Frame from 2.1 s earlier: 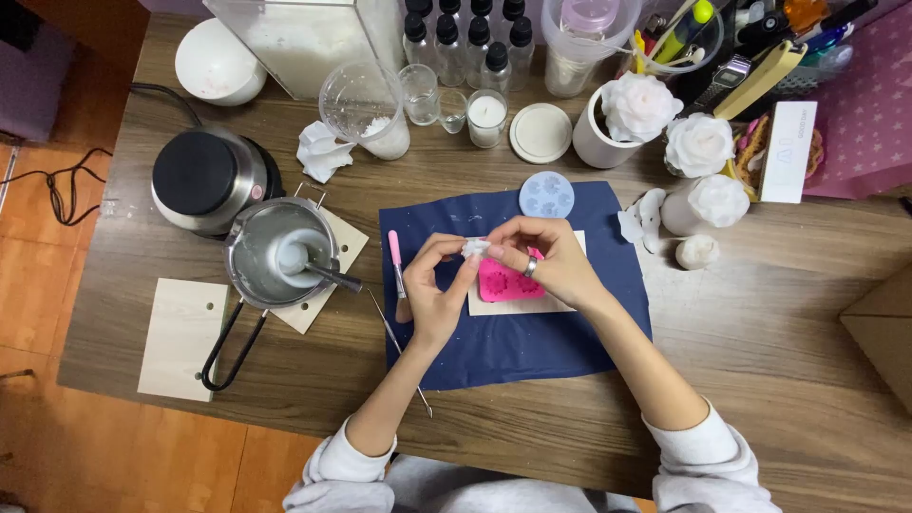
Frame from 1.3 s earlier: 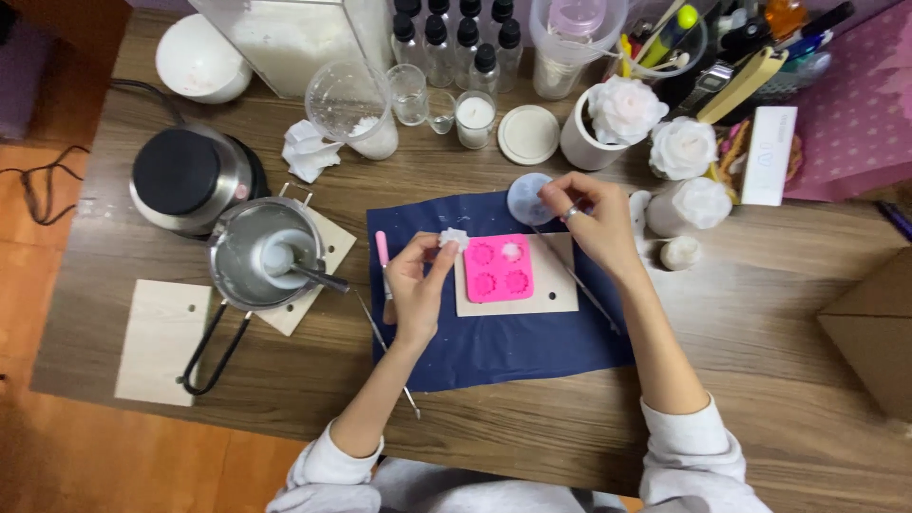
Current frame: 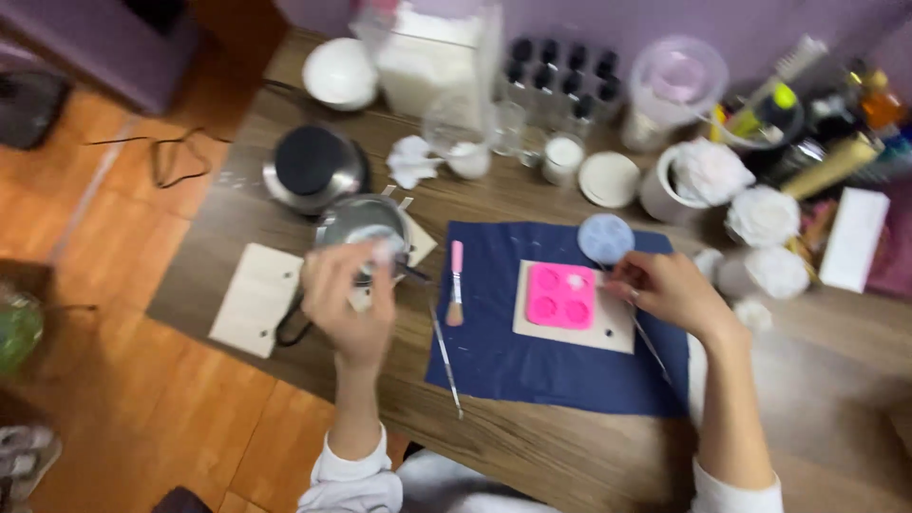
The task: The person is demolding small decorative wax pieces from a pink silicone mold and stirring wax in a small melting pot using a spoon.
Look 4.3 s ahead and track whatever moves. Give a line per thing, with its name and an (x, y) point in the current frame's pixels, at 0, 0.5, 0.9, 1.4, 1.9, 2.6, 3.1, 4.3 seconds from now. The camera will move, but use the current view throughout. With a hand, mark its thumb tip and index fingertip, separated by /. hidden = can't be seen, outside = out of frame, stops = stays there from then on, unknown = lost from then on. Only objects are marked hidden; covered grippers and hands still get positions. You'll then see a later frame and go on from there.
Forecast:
pink silicone mold: (560, 295) (560, 295) (570, 289) (565, 293) (555, 282) (549, 283) (551, 290) (546, 282)
small white wax flower: (385, 249) (363, 245) (349, 242) stops
small white wax flower: (574, 282) (574, 282) (574, 282) (563, 274) (552, 265) (563, 269) (573, 273) (574, 283)
left hand: (386, 253)/(384, 256) (366, 239)/(342, 219) (578, 323)/(577, 261) (580, 309)/(571, 264) (536, 260)/(545, 265) (543, 266)/(557, 278) (538, 267)/(555, 263) (531, 256)/(542, 244)
right hand: (615, 291)/(614, 281) (617, 288)/(621, 283) (584, 297)/(589, 260) (574, 290)/(578, 272) (584, 258)/(588, 243) (543, 287)/(556, 246) (555, 281)/(564, 255) (614, 270)/(554, 276)

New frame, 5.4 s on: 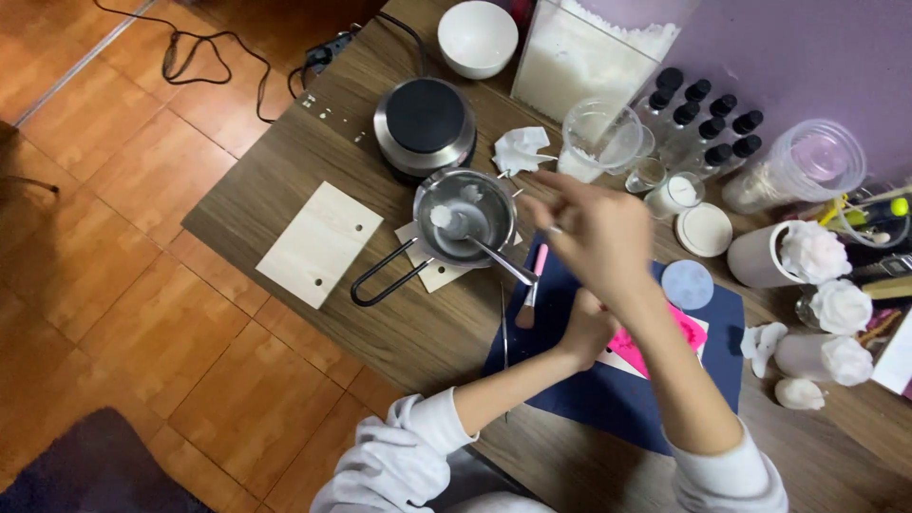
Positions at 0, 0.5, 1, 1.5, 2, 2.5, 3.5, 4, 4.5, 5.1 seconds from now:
pink silicone mold: (661, 339) (654, 327) (659, 328) (653, 340) (643, 332) (642, 331) (633, 302) (642, 315) (640, 325) (629, 308)
left hand: (640, 310)/(640, 292) (644, 296)/(643, 284) (653, 301)/(659, 289) (660, 307)/(672, 301) (642, 294)/(652, 287) (645, 308)/(643, 285) (623, 274)/(629, 274) (645, 279)/(632, 307) (644, 275)/(632, 309) (623, 270)/(623, 286)
right hand: (530, 204)/(538, 180) (671, 315)/(678, 295) (672, 303)/(677, 308) (669, 318)/(668, 327) (681, 295)/(680, 307) (483, 221)/(497, 220) (664, 275)/(676, 261) (652, 288)/(652, 293) (657, 276)/(647, 301) (673, 262)/(667, 274)

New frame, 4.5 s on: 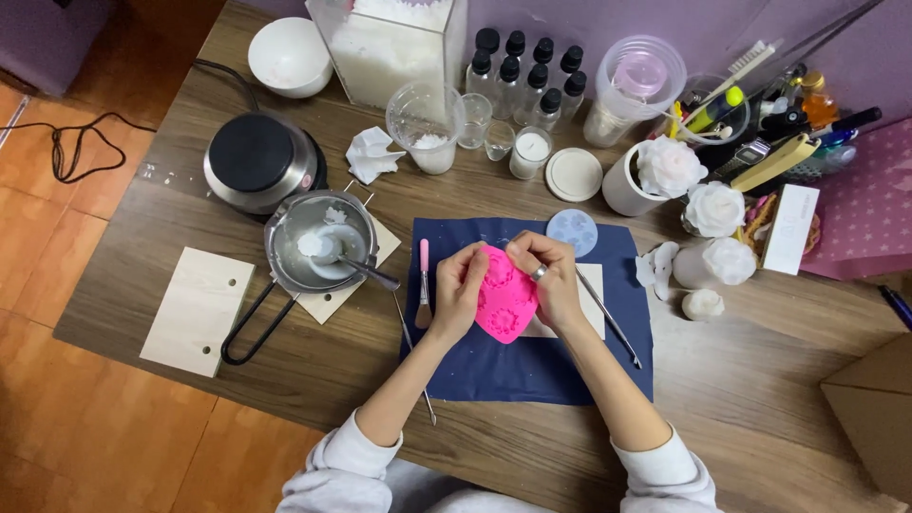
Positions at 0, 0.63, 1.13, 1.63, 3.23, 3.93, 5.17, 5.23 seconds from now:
pink silicone mold: (504, 294) (510, 276) (521, 264) (512, 253) (501, 254) (486, 239) (517, 269) (516, 268)
left hand: (487, 245)/(490, 281) (490, 241)/(499, 256) (487, 227)/(494, 233) (491, 240)/(490, 239) (487, 250)/(477, 225) (471, 251)/(468, 219) (502, 254)/(495, 234) (510, 259)/(500, 231)
right hand: (509, 241)/(509, 267) (516, 222)/(518, 235) (342, 231)/(347, 230) (342, 246)/(344, 246) (563, 306)/(597, 298) (493, 244)/(494, 245) (330, 258)/(312, 246) (325, 256)/(305, 242)

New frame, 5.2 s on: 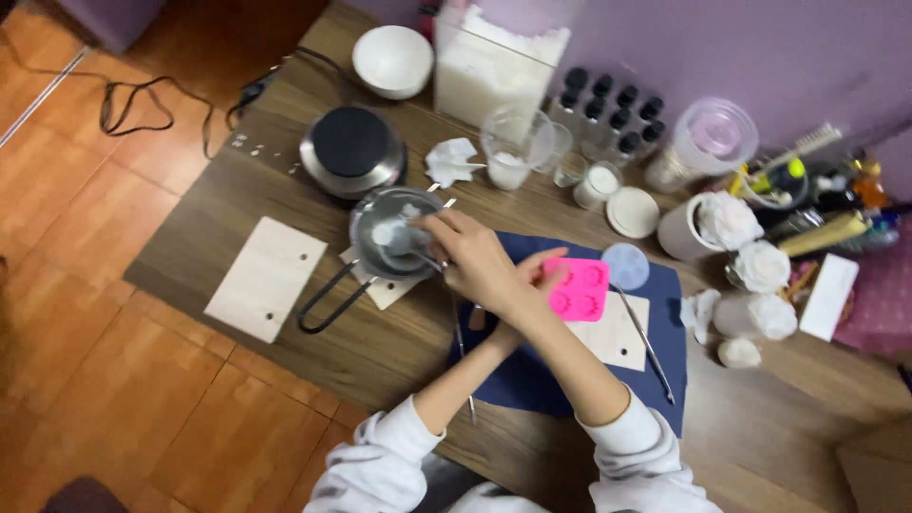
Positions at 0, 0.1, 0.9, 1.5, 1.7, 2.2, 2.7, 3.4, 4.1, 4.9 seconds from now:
pink silicone mold: (574, 289) (574, 288) (584, 302) (575, 300) (565, 289) (565, 310) (561, 281) (567, 304) (565, 300) (559, 299)
left hand: (563, 273)/(558, 254) (570, 279)/(563, 252) (581, 284)/(579, 289) (565, 279)/(553, 311) (576, 272)/(566, 286) (560, 253)/(566, 290) (564, 262)/(557, 280) (558, 260)/(562, 289) (569, 258)/(570, 268) (569, 279)/(568, 278)
right hand: (430, 248)/(419, 234) (425, 246)/(413, 229) (573, 313)/(591, 275) (606, 254)/(589, 291) (593, 257)/(579, 282) (589, 265)/(577, 299) (596, 267)/(589, 258) (599, 271)/(593, 297) (604, 265)/(600, 293) (585, 290)/(585, 274)

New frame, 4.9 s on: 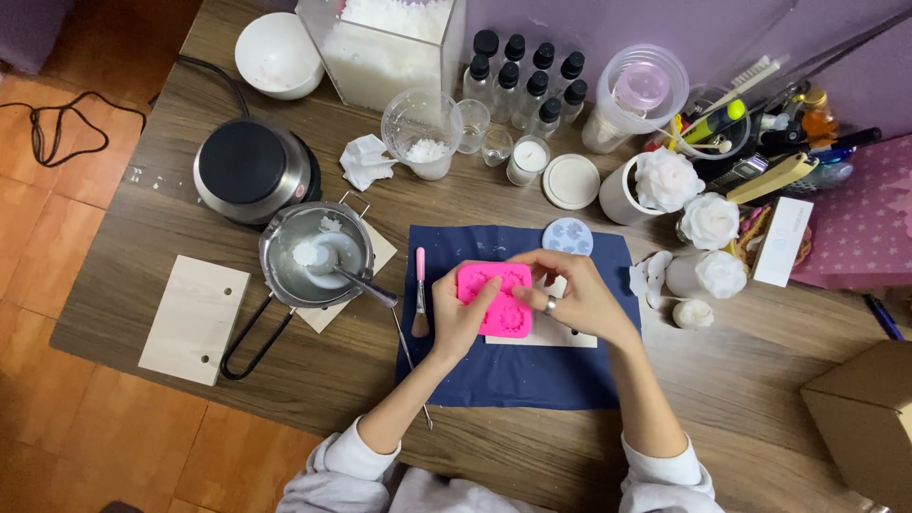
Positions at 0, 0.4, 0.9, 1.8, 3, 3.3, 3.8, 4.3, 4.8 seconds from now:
pink silicone mold: (494, 298) (510, 301) (527, 307) (516, 302) stops
small white wax flower: (305, 254) (305, 254) (305, 254) (305, 254) (217, 160) (207, 159) stops
small white wax flower: (331, 224) (331, 224) (331, 224) (331, 224) (241, 120) (229, 119) stops
steel melting pot with black handle: (316, 254) (316, 254) (316, 254) (325, 251) (221, 144) (208, 143) stops
left hand: (499, 277)/(499, 276) (516, 290)/(501, 259) (528, 294)/(525, 278) (307, 318)/(272, 313) (205, 226)/(176, 214) (271, 241)/(178, 194) (517, 123)/(504, 131) (482, 91)/(478, 103) (544, 90)/(544, 107)
right hand: (512, 290)/(511, 272) (527, 289)/(523, 274) (556, 295)/(547, 284) (407, 342)/(408, 337) (417, 365)/(423, 360) (425, 372)/(428, 365) (374, 416)/(379, 397) outside outside/(369, 503)

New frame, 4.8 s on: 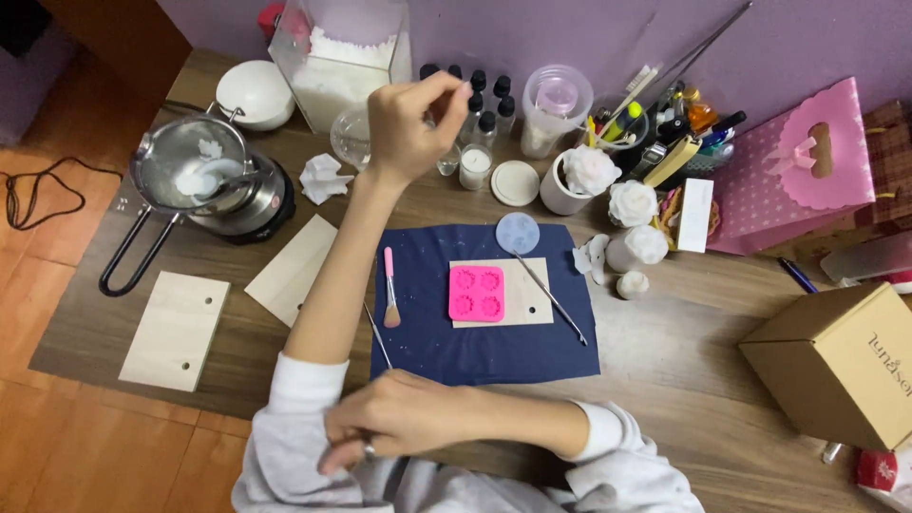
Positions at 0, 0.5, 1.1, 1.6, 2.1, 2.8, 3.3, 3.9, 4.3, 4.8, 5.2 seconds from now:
left hand: (464, 88)/(469, 105) (397, 194)/(398, 211) (222, 242)/(174, 226) (243, 256)/(156, 218) (254, 259)/(172, 223) (257, 244)/(190, 243) (451, 263)/(445, 269) (455, 271)/(450, 271) stops
right hand: (335, 480)/(346, 455) (352, 424)/(347, 423) (293, 241)/(312, 231) (268, 240)/(304, 227) (281, 242)/(306, 229) (355, 277)/(353, 270) (521, 279)/(516, 264) (471, 277)/(471, 270) (467, 270)/(470, 267) stops

